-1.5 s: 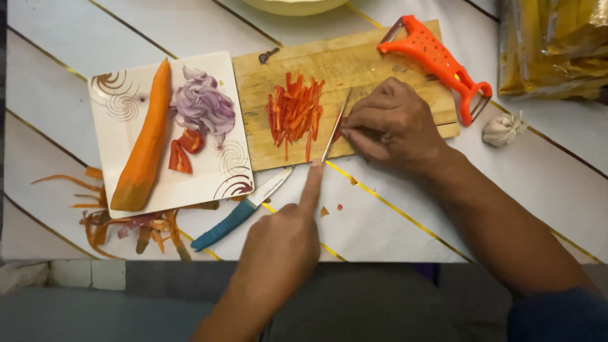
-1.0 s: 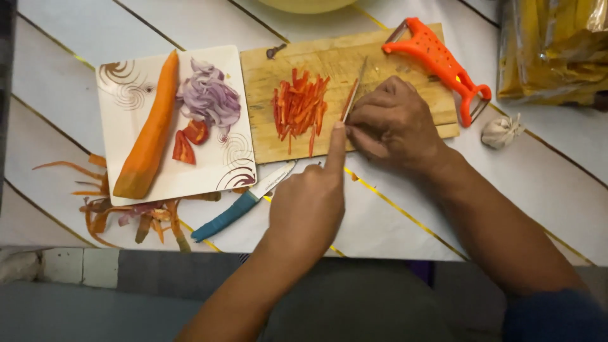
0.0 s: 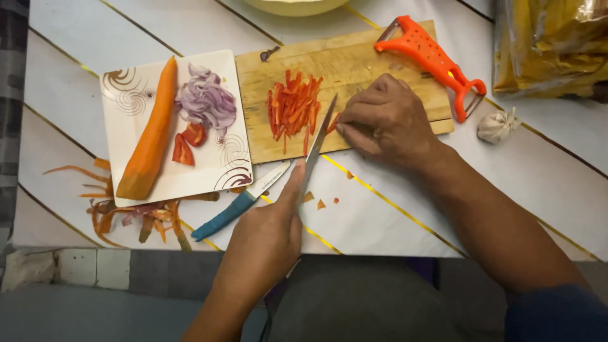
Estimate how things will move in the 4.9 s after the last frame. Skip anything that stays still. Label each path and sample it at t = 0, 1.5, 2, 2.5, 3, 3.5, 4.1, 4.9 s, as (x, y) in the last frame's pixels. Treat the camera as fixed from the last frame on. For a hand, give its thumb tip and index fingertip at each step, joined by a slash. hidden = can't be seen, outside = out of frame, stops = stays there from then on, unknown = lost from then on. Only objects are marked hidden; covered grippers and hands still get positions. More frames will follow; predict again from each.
large kitchen knife: (311, 161) (308, 160) (304, 163) (313, 147) (314, 145) (312, 145) (311, 150) (296, 172)
left hand: (292, 218)/(300, 162) (289, 222)/(294, 166) (282, 225)/(289, 171) (287, 213)/(302, 157) (281, 210)/(304, 154) (268, 212)/(302, 154) (283, 216)/(300, 154) (283, 215)/(284, 162)

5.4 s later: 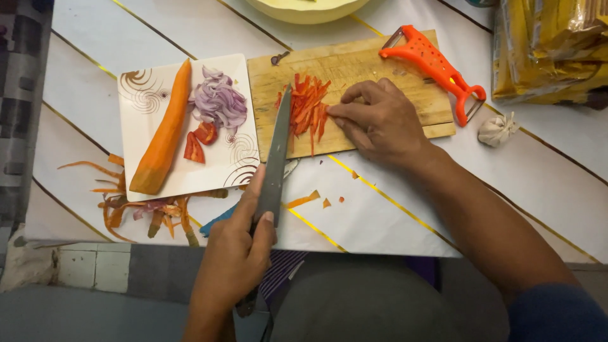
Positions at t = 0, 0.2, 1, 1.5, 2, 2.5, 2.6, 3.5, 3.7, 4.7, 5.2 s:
large kitchen knife: (274, 176) (273, 179) (237, 196) (233, 198) (237, 201) (211, 208) (194, 213) (167, 225) (183, 210) (318, 162) (326, 149)
red pepper piece: (194, 149) (194, 149) (194, 149) (194, 149) (194, 149) (194, 149) (194, 149) hidden hidden (349, 121) (351, 121)
left hand: (266, 218)/(261, 164) (267, 222)/(260, 171) (237, 231)/(221, 181) (232, 235)/(217, 188) (237, 237)/(224, 189) (219, 245)/(193, 202) (204, 245)/(173, 208) (191, 254)/(145, 227) (207, 239)/(161, 208) (309, 208)/(306, 167) (311, 203)/(314, 154)
right hand: (333, 116)/(328, 112) (335, 124)/(327, 103) (307, 160)/(307, 89) (300, 145)/(304, 83) (305, 121)/(306, 84) (293, 110)/(302, 89) (276, 123)/(279, 111) (199, 185)/(194, 181) (315, 141)/(299, 138) (348, 137)/(346, 127) (355, 138)/(349, 131)

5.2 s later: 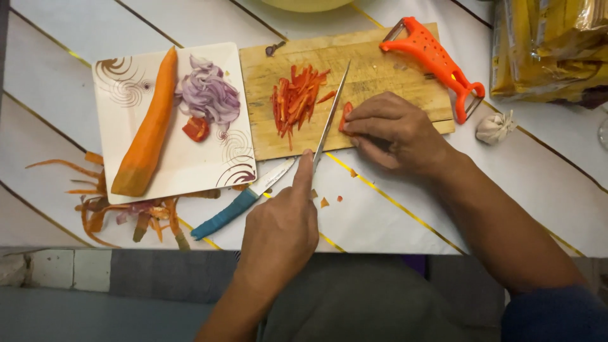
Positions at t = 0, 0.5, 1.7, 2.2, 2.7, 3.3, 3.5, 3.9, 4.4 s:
large kitchen knife: (320, 147) (332, 148) (332, 152) (334, 150) (333, 150) (336, 130) (334, 135) (327, 136) (340, 140)
left hand: (304, 203)/(307, 153) (314, 206)/(318, 155) (314, 215)/(317, 160) (314, 213)/(321, 159) (311, 216)/(320, 157) (322, 186)/(324, 128) (317, 180)/(321, 132) (314, 185)/(314, 138) (320, 196)/(327, 146)

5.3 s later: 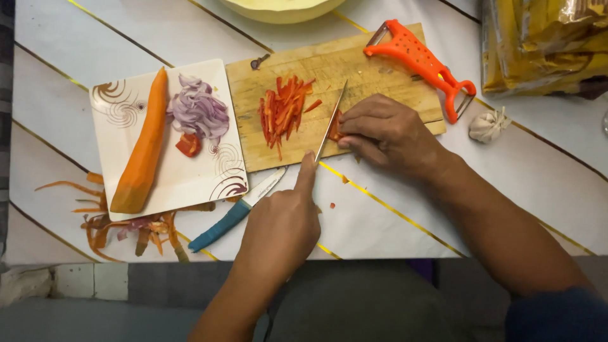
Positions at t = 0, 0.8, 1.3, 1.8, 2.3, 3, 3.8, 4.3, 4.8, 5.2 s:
large kitchen knife: (319, 152) (316, 152) (323, 136) (328, 146) (329, 145) (327, 132) (306, 138) (322, 148) stops
left hand: (304, 209)/(308, 156) (298, 200)/(304, 153) (307, 187)/(312, 139) (311, 205)/(316, 153) (322, 206)/(316, 147) (312, 187)/(317, 135) (293, 187)/(295, 138) (307, 205)/(309, 155) stops

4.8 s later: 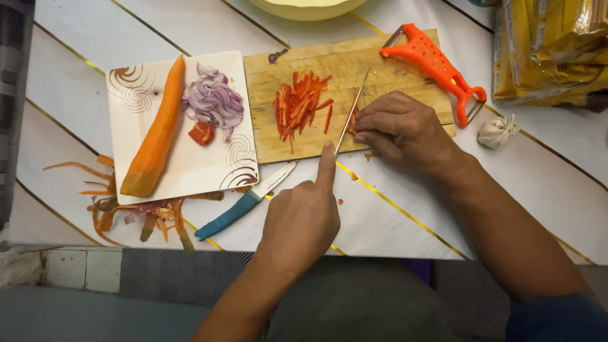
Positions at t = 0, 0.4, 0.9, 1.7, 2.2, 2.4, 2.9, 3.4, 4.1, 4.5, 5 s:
large kitchen knife: (340, 143) (338, 141) (342, 144) (341, 144) (345, 136) (340, 148) (336, 135) (329, 133) (342, 140) (337, 149) (350, 118)
left hand: (321, 198)/(326, 147) (318, 196)/(323, 145) (323, 201)/(329, 148) (324, 201)/(328, 149) (328, 189)/(331, 140) (320, 206)/(325, 155) (326, 190)/(322, 139) (314, 181)/(319, 137) (324, 198)/(329, 147) (317, 203)/(323, 156) (339, 171)/(337, 123)

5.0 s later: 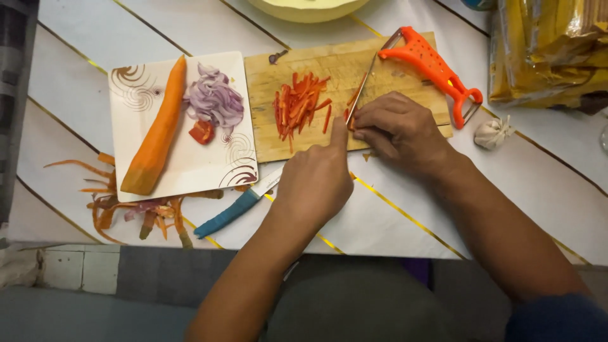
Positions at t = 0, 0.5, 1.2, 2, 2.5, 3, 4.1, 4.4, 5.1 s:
large kitchen knife: (350, 118) (331, 141) (329, 144) (338, 146) (337, 146) (339, 142) (333, 131) (330, 128) (311, 134)
red pepper piece: (351, 122) (354, 116) (345, 120) (349, 125) (347, 125) (350, 126) (341, 122) (341, 125) (338, 127)
left hand: (338, 171)/(337, 123) (314, 187)/(319, 144) (312, 191)/(318, 150) (320, 199)/(325, 154) (324, 201)/(325, 151) (329, 201)/(326, 148) (324, 184)/(322, 131) (315, 171)/(319, 129) (301, 174)/(302, 133)
right hand: (353, 130)/(355, 127) (354, 115)/(357, 116) (348, 131)/(348, 129) (350, 134)/(352, 134) (348, 131)/(350, 132) (349, 129)/(351, 128) (343, 130)/(344, 127) (345, 131)/(345, 131) (341, 136)/(340, 132)

